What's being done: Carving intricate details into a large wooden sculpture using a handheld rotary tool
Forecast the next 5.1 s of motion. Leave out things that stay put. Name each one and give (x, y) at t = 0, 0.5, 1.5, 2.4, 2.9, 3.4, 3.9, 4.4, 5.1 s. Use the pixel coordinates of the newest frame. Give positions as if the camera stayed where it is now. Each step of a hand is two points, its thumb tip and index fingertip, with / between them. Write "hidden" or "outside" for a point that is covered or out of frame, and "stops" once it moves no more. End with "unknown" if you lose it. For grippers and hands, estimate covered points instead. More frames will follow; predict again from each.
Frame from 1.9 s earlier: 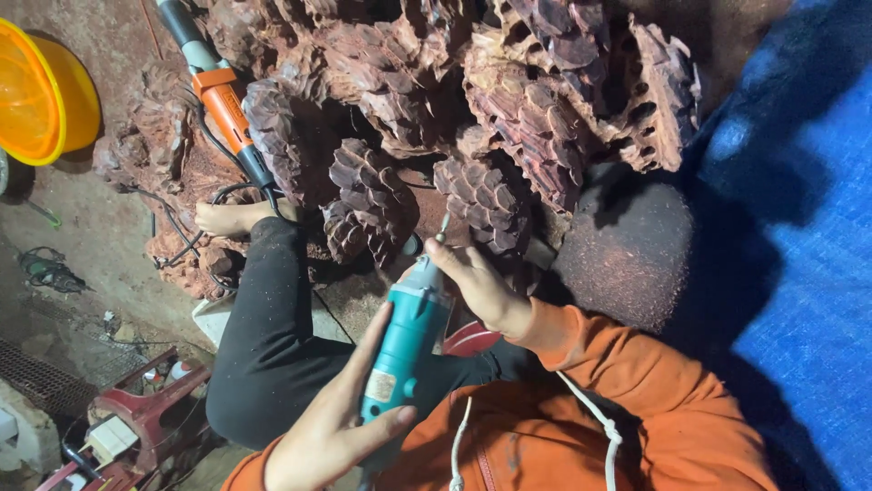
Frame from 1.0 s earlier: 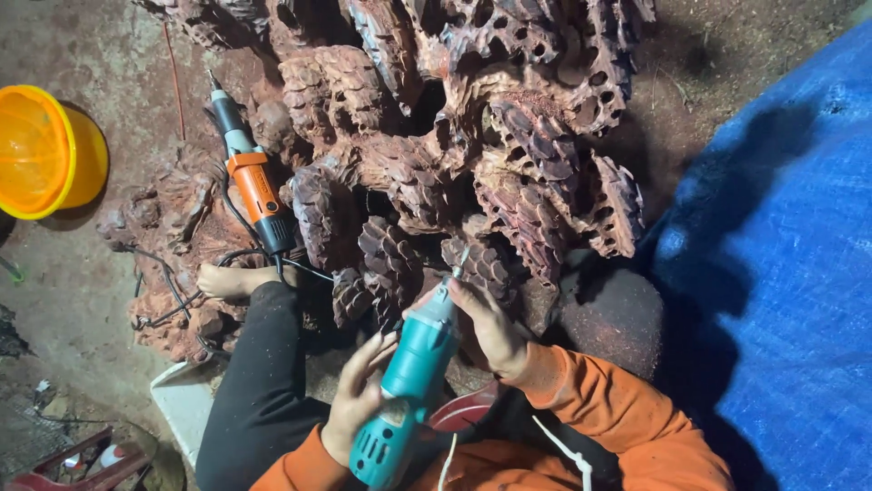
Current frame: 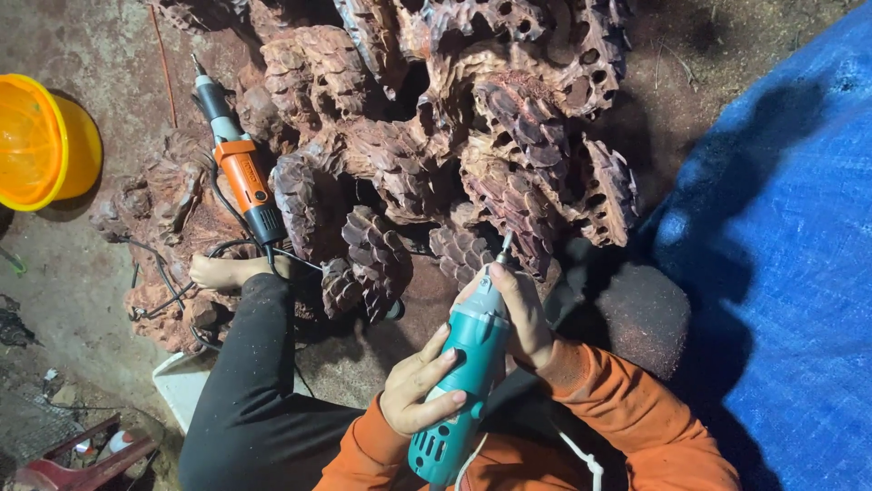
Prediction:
teal rotary tool: (465, 371) (469, 371) (483, 377) (486, 378) (484, 380) (457, 387) (440, 372) stops
left hand: (466, 409)/(464, 392) (472, 407)/(468, 394) (488, 409)/(482, 398) (491, 403)/(485, 402) (490, 402)/(484, 402) (454, 418)/(453, 404) (440, 396)/(442, 383) stops
right hand: (497, 270)/(462, 306) (499, 274)/(469, 308) (506, 278)/(475, 312) (508, 280)/(478, 316) (514, 286)/(484, 310) (508, 293)/(479, 319) (513, 285)/(480, 295) (490, 320)/(506, 281) (484, 312)/(501, 279)

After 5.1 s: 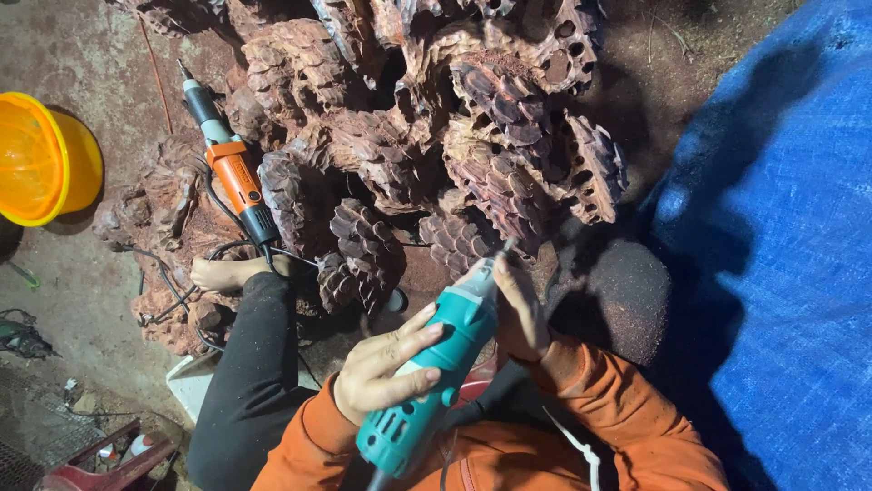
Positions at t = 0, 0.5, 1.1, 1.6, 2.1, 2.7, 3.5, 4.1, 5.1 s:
teal rotary tool: (436, 361) (442, 360) (394, 324) (379, 288) (369, 290) (405, 340) (446, 351) (425, 319) (457, 329)
left hand: (438, 382)/(437, 371) (441, 389)/(441, 377) (387, 331)/(396, 303) (381, 337)/(377, 268) (379, 338)/(369, 270) (399, 372)/(402, 353) (454, 385)/(453, 389) (443, 340)/(446, 314) (476, 364)/(479, 344)
right hand: (483, 300)/(496, 266) (491, 293)/(492, 268) (487, 254)/(477, 272) (479, 233)/(450, 250) (479, 239)/(451, 254) (472, 248)/(459, 273) (488, 231)/(433, 277) (486, 207)/(439, 241) (486, 222)/(459, 251)

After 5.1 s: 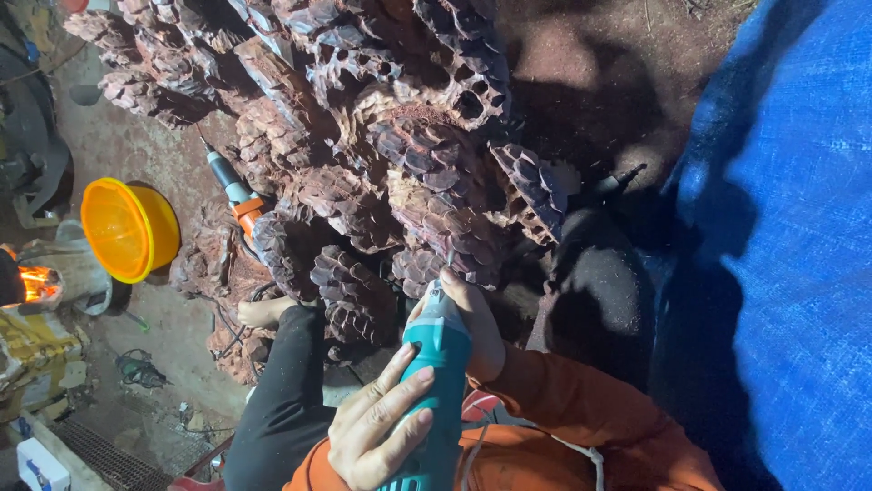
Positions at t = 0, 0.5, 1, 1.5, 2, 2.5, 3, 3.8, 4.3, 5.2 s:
teal rotary tool: (425, 396) (399, 397) (374, 395) (370, 393) (372, 391) (386, 386) (387, 393) (400, 396) (395, 401) (402, 386)
left hand: (434, 435)/(432, 417) (398, 440)/(392, 417) (372, 422)/(365, 398) (364, 412)/(367, 394) (365, 411)/(369, 399) (385, 420)/(385, 398) (381, 430)/(383, 406) (398, 434)/(392, 421) (406, 437)/(388, 425) (400, 407)/(392, 405)
right hand: (452, 277)/(429, 311) (434, 328)/(439, 284) (451, 281)/(441, 330) (452, 282)/(428, 312) (449, 279)/(433, 314) (436, 320)/(444, 278) (443, 309)/(433, 280) (443, 286)/(409, 323) (421, 319)/(413, 284) (434, 315)/(432, 280)

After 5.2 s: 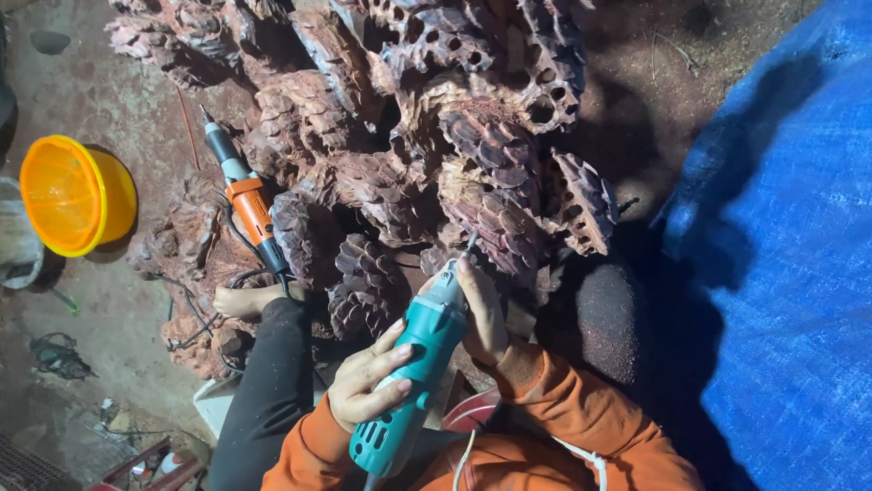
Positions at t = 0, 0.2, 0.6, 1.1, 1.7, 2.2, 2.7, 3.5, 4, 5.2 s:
teal rotary tool: (416, 366) (417, 364) (417, 368) (402, 377) (388, 345) (382, 346) (378, 336) (428, 380) (416, 382) (372, 369)
left hand: (412, 386)/(406, 383) (415, 383)/(408, 380) (418, 391)/(413, 387) (406, 404)/(400, 394) (400, 394)/(380, 344) (398, 391)/(376, 348) (385, 370)/(368, 327) (435, 394)/(431, 390) (415, 398)/(412, 390) (380, 417)/(358, 373)
right hand: (452, 300)/(459, 264) (454, 292)/(458, 259) (456, 264)/(422, 301) (455, 277)/(410, 296) (479, 263)/(443, 273) (441, 280)/(443, 239) (464, 244)/(429, 272) (470, 263)/(429, 301) (474, 273)/(427, 298) (437, 308)/(456, 266)

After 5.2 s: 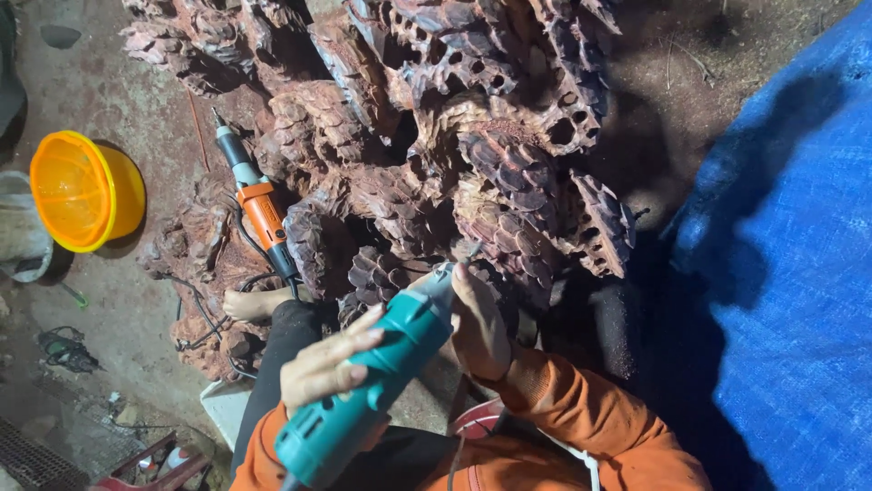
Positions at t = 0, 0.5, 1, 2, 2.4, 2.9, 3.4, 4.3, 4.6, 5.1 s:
teal rotary tool: (375, 371) (348, 312) (356, 312) (347, 356) (364, 334) (373, 346) (370, 343) (375, 329) (423, 364) (444, 356)
left hand: (383, 419)/(361, 376) (369, 362)/(365, 293) (383, 365)/(379, 291) (364, 415)/(356, 341) (380, 372)/(363, 320) (395, 388)/(380, 338) (384, 384)/(362, 339) (382, 370)/(355, 321) (416, 380)/(408, 390) (446, 374)/(455, 388)
right hand: (439, 311)/(458, 269) (463, 254)/(436, 266) (463, 251)/(436, 255) (453, 267)/(422, 286) (447, 265)/(425, 288) (469, 260)/(438, 276) (447, 257)/(423, 245) (452, 249)/(424, 268) (457, 267)/(420, 290) (465, 265)/(431, 283)

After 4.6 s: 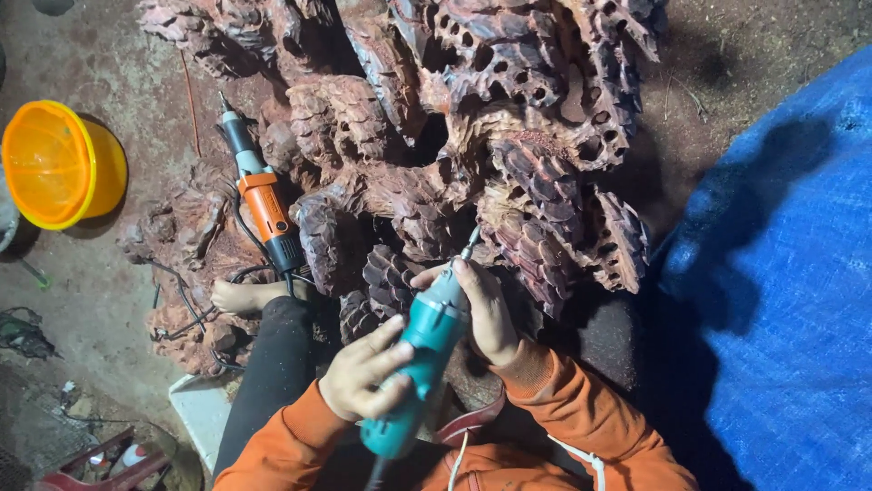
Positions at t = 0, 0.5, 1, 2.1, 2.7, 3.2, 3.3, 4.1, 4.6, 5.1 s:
teal rotary tool: (420, 359) (441, 352) (444, 355) (371, 306) (365, 266) (368, 281) (367, 289) (379, 304) (390, 302) (403, 287)
left hand: (408, 374)/(402, 385) (440, 371)/(451, 386) (443, 371)/(454, 384) (372, 360)/(369, 292) (376, 311)/(349, 242) (382, 323)/(355, 255) (379, 326)/(357, 263) (377, 285)/(398, 265) (400, 351)/(406, 286) (413, 345)/(430, 267)
right hand: (465, 264)/(422, 284) (471, 262)/(433, 277) (475, 259)/(433, 276) (463, 243)/(439, 241) (477, 222)/(459, 252) (475, 231)/(452, 253) (462, 208)/(429, 236) (485, 246)/(458, 252) (490, 243)/(463, 245) (504, 243)/(473, 226)

